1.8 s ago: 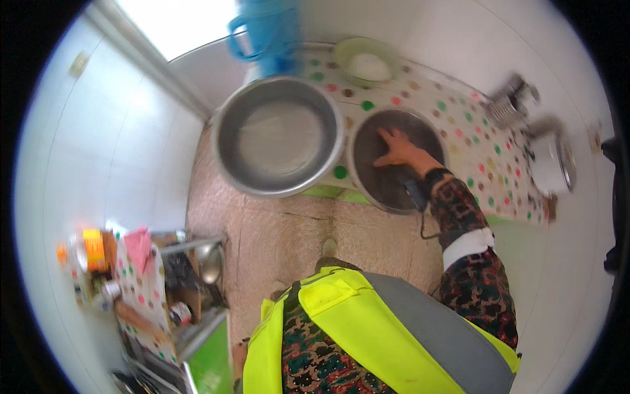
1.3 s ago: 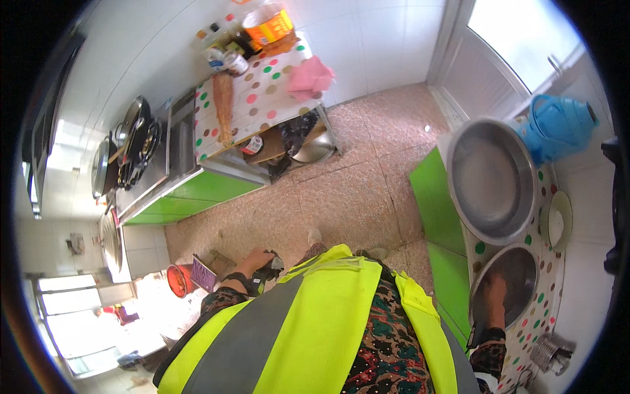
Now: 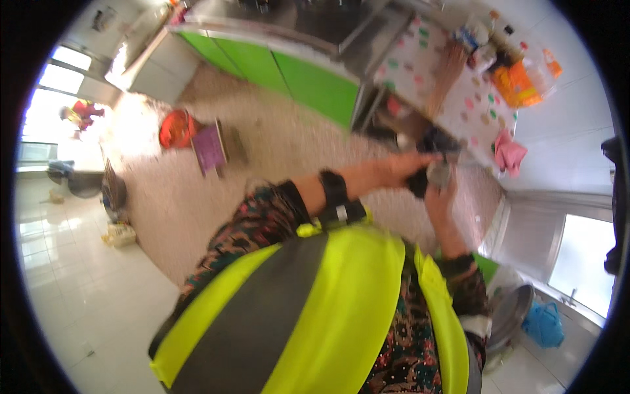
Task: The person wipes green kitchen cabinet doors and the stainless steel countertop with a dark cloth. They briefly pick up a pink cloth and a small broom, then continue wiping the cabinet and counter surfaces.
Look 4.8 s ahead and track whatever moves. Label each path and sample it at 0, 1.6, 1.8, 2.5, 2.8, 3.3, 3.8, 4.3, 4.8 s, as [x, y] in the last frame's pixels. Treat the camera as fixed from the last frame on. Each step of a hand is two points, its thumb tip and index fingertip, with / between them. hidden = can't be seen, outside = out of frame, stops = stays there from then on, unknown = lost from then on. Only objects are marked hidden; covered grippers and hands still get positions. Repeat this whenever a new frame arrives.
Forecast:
dark striped cloth: [425, 180] [291, 177] [264, 170] [243, 161] [248, 151] [240, 193] [220, 186] [219, 201] [256, 204]
left hand: [438, 159]/[445, 168] [298, 175]/[300, 171] [263, 162]/[269, 156] [232, 152]/[245, 153] [216, 169]/[230, 159] [226, 185]/[233, 178] [203, 178]/[219, 174] [211, 190]/[225, 185] [245, 196]/[257, 196]
right hand: [430, 175]/[439, 156] [315, 158]/[310, 165] [268, 157]/[277, 147] [231, 150]/[242, 141] [251, 157]/[244, 144] [244, 188]/[230, 171] [230, 180]/[219, 175] [258, 161]/[269, 140] [482, 178]/[497, 184]

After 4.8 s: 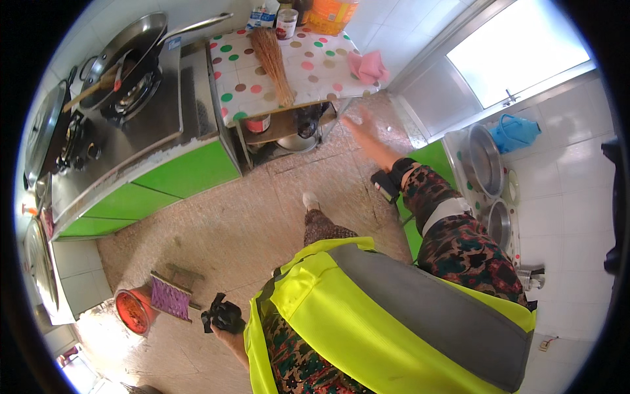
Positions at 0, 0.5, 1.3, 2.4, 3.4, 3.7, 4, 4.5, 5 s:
dark striped cloth: [222, 315] hidden hidden [267, 225] [258, 283] [272, 305] [244, 286] [191, 286] [185, 293]
light pink cloth: [367, 67] [359, 69] [309, 47] [283, 152] [232, 261] [246, 286] [223, 267] [180, 265] [172, 273]
small straw broom: [272, 64] [272, 64] [272, 64] [272, 64] [272, 64] [272, 64] [263, 68] [247, 85] [223, 65]
right hand: [339, 117]/[357, 106] [343, 75]/[358, 63] [303, 56]/[298, 41] [281, 143]/[271, 143] [267, 78]/[281, 62] [261, 83]/[280, 66] [260, 88]/[275, 70] [256, 112]/[258, 111] [224, 86]/[236, 84]

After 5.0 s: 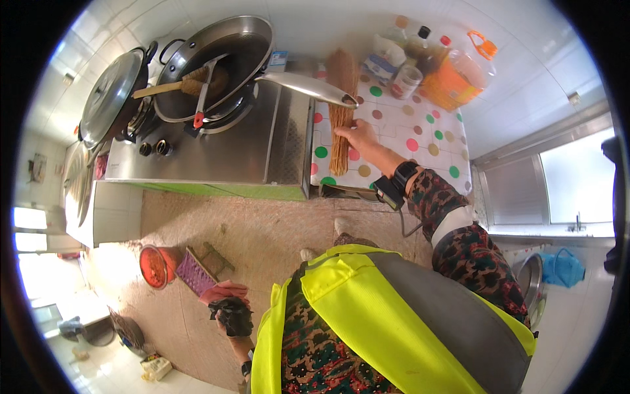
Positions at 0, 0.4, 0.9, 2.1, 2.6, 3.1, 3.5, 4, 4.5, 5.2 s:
dark striped cloth: [232, 316] [253, 313] [275, 241] [177, 307] [167, 290] [159, 275] [151, 270] [136, 246] [133, 250] [134, 256]
light pink cloth: [225, 293] [239, 288] [258, 202] [190, 163] [177, 179] [147, 183] [165, 183] [165, 190] [160, 174] [164, 177]
small straw broom: [342, 110] [335, 122] stops
left hand: [220, 321]/[241, 298] [241, 315]/[256, 290] [259, 236]/[267, 221] [165, 306]/[178, 296] [156, 289]/[167, 281] [146, 272]/[158, 264] [141, 266]/[151, 260] [127, 240]/[136, 236] [126, 247]/[135, 241] [126, 250]/[135, 244]
right hand: [335, 129]/[346, 128] [342, 121]/[357, 102] [273, 212]/[258, 198] [201, 164]/[191, 151] [188, 180]/[179, 172] [156, 178]/[148, 168] [171, 184]/[170, 174] [168, 194]/[168, 179] [161, 168]/[169, 154] [166, 176]/[168, 162]

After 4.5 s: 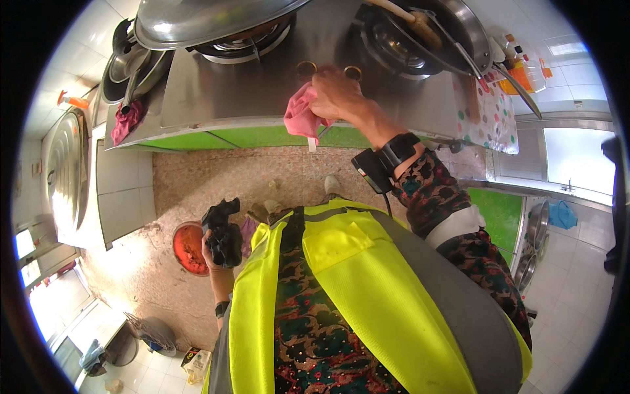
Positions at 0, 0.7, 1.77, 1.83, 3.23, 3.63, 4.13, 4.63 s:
dark striped cloth: [222, 234] [220, 242] [220, 268] [219, 271] [245, 259] [272, 266] [222, 256] [221, 255]
light pink cloth: [305, 111] [314, 116] [177, 94] [175, 89] [250, 130] [294, 162] [144, 187] [132, 121]
left hand: [209, 232]/[224, 220] [203, 238]/[216, 225] [205, 269]/[214, 256] [205, 274]/[214, 261] [233, 257]/[239, 249] [250, 265]/[260, 253] [208, 256]/[215, 247] [205, 255]/[212, 244]
right hand: [320, 102]/[322, 87] [328, 115]/[323, 97] [190, 88]/[187, 82] [181, 82]/[179, 75] [271, 132]/[260, 128] [315, 153]/[299, 143] [162, 169]/[152, 174] [158, 150]/[142, 134]

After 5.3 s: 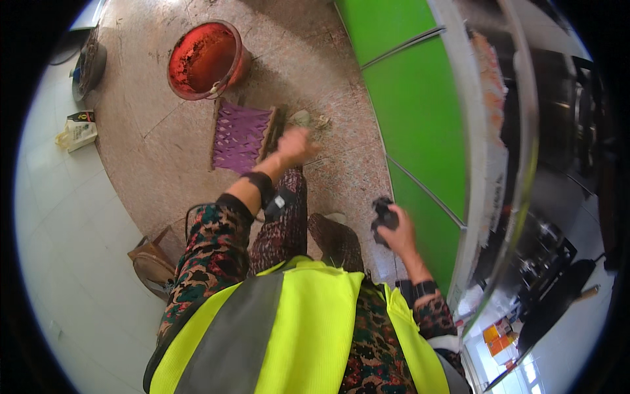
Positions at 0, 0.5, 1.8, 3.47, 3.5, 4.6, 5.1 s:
dark striped cloth: [384, 221] [370, 222] [346, 221] [486, 240] [488, 237] [491, 149] [461, 273]
left hand: [321, 148]/[309, 133] [279, 123]/[268, 121] [311, 136]/[319, 118] [356, 160]/[357, 163] [357, 159]/[358, 162] [362, 152]/[362, 154] [362, 174]/[364, 172]
right hand: [380, 225]/[389, 206] [365, 231]/[374, 214] [356, 225]/[363, 222] [473, 216]/[480, 213] [469, 206]/[477, 201] [537, 123]/[555, 125] [500, 282]/[515, 290]

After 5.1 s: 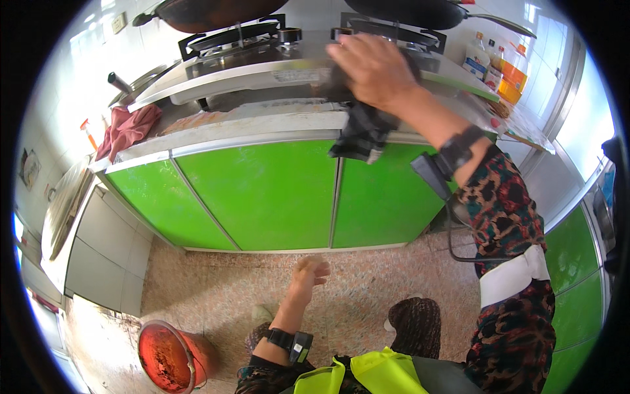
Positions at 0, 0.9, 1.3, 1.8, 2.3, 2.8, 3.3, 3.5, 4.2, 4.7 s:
dark striped cloth: [364, 116] [333, 99] [353, 68] [384, 107] [401, 112] [220, 88] [280, 69] [221, 84] [208, 86] [292, 80]
left hand: [316, 259]/[320, 259] [299, 259]/[305, 260] [295, 262]/[301, 262] [291, 265]/[296, 263] [292, 270]/[295, 267] [277, 272]/[281, 268] [275, 268]/[281, 267] [282, 263]/[285, 261] [277, 268]/[280, 264] [264, 270]/[270, 266]
right hand: [351, 69]/[334, 46] [316, 63]/[308, 47] [350, 61]/[342, 39] [351, 61]/[344, 40] [394, 65]/[381, 50] [219, 74]/[214, 61] [272, 65]/[266, 50] [227, 75]/[218, 60] [201, 76]/[202, 61] [268, 62]/[268, 48]

